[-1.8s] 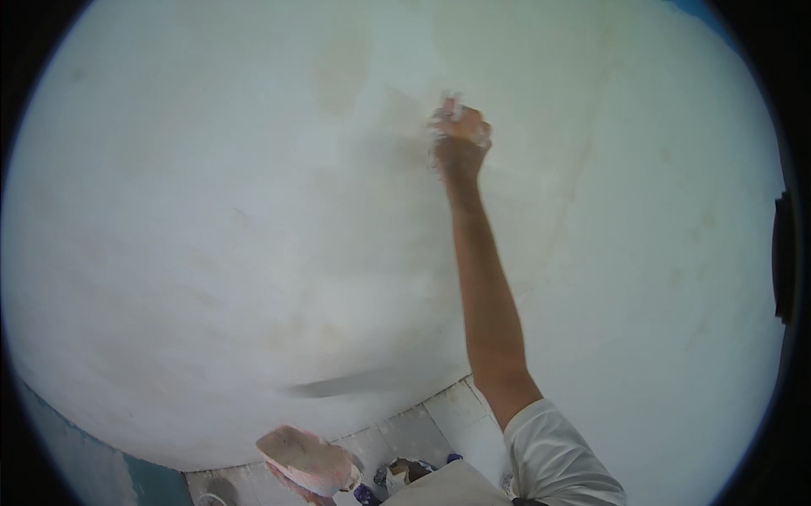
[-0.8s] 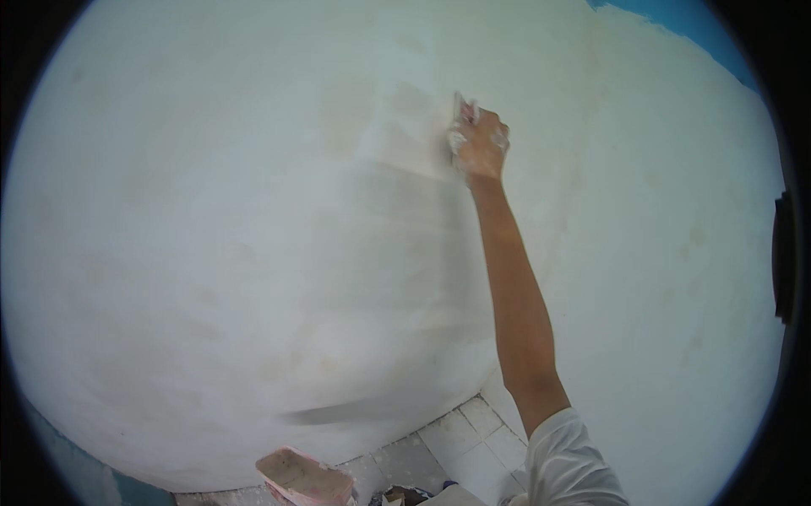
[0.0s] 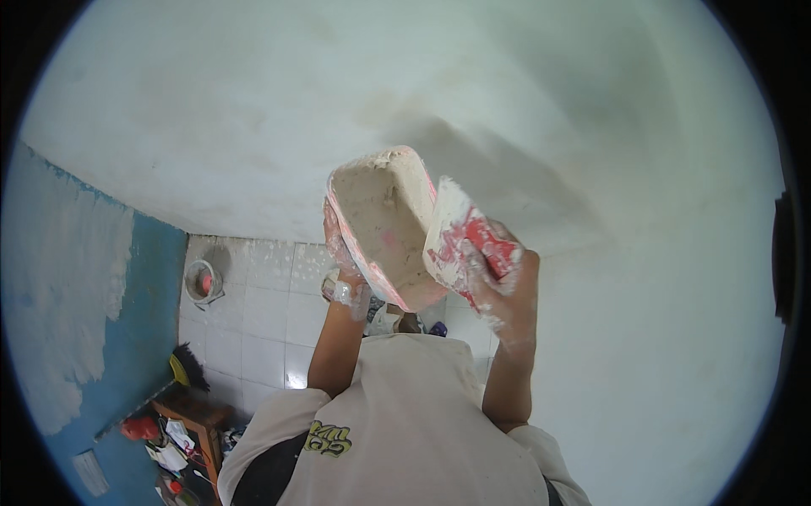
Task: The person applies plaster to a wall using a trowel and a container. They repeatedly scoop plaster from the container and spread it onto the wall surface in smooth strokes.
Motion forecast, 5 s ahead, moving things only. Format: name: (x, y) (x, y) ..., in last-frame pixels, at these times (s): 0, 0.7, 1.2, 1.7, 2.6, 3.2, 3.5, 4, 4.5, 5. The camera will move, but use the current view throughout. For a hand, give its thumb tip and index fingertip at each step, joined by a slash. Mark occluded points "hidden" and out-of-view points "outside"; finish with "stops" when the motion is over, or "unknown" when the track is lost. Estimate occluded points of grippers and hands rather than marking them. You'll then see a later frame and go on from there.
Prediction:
red plaster scraper: (466, 243) (484, 233) (491, 223) (497, 234) hidden hidden hidden hidden hidden hidden
pink plaster container: (387, 228) (452, 243) (476, 244) (499, 243) (606, 159) (397, 259) (415, 265) (722, 213) (519, 193) (503, 210)
left hand: (321, 207)/(355, 177) (408, 227)/(421, 181) (437, 216)/(450, 179) (466, 202)/(480, 181) (585, 95)/(587, 94) (368, 201)/(411, 165) (351, 236)/(390, 198) (714, 154)/(711, 140) (463, 130)/(507, 109) unknown
right hand: (467, 251)/(470, 221) (477, 251)/(482, 229) (484, 235)/(490, 220) (497, 241)/(499, 223) unknown

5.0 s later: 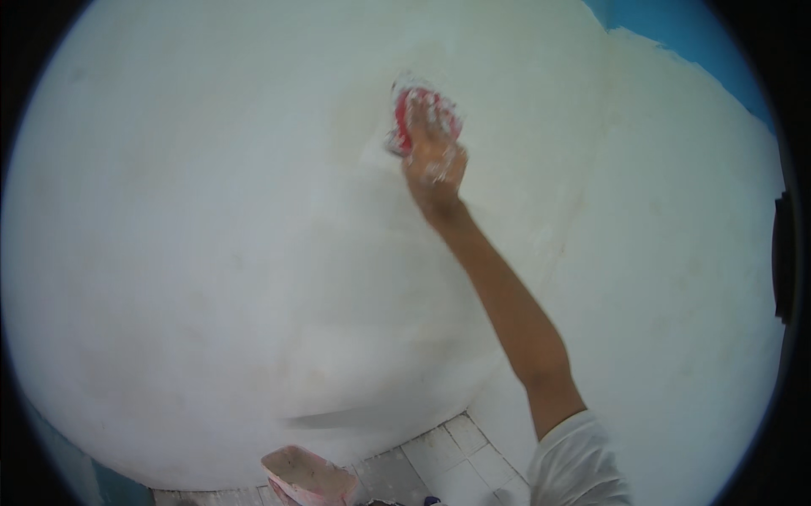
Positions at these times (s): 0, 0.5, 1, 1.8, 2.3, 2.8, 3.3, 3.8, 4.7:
red plaster scraper: (421, 116) (485, 111) (351, 208) (379, 108) (447, 138) (510, 96) (384, 206) (467, 136) (420, 179)
pink plaster container: (273, 445) (281, 447) (288, 449) (277, 429) (330, 455) (362, 389) (279, 451) (299, 433) (286, 439)
right hand: (415, 140)/(413, 101) (474, 108)/(485, 103) (349, 223)/(346, 201) (378, 108)/(384, 103) (441, 152)/(446, 124) (501, 92)/(506, 89) (372, 218)/(373, 197) (457, 131)/(465, 131) (413, 178)/(418, 179)

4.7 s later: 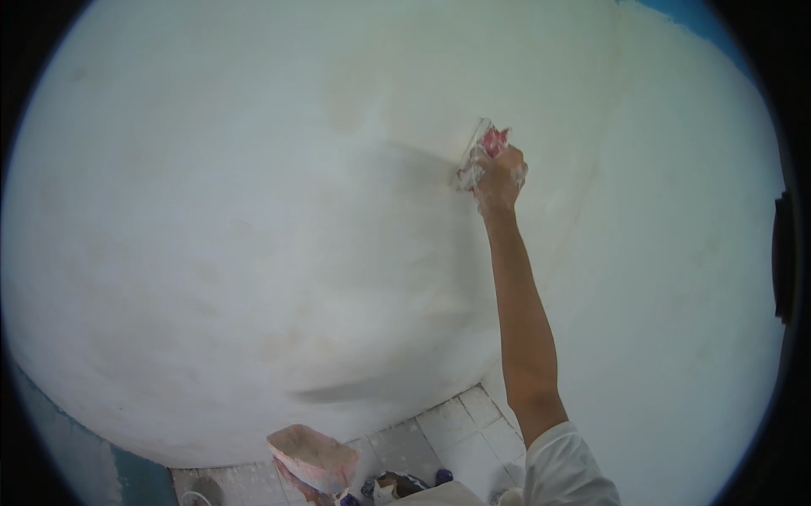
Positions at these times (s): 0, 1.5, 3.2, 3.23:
red plaster scraper: (482, 152) (380, 128) (241, 164) (231, 190)
pink plaster container: (313, 458) (296, 442) (255, 386) (250, 392)
left hand: (275, 461)/(288, 441) (254, 451)/(263, 431) (218, 396)/(226, 381) (216, 401)/(223, 387)
right hand: (474, 151)/(479, 153) (369, 146)/(367, 118) (238, 173)/(239, 150) (225, 200)/(222, 176)

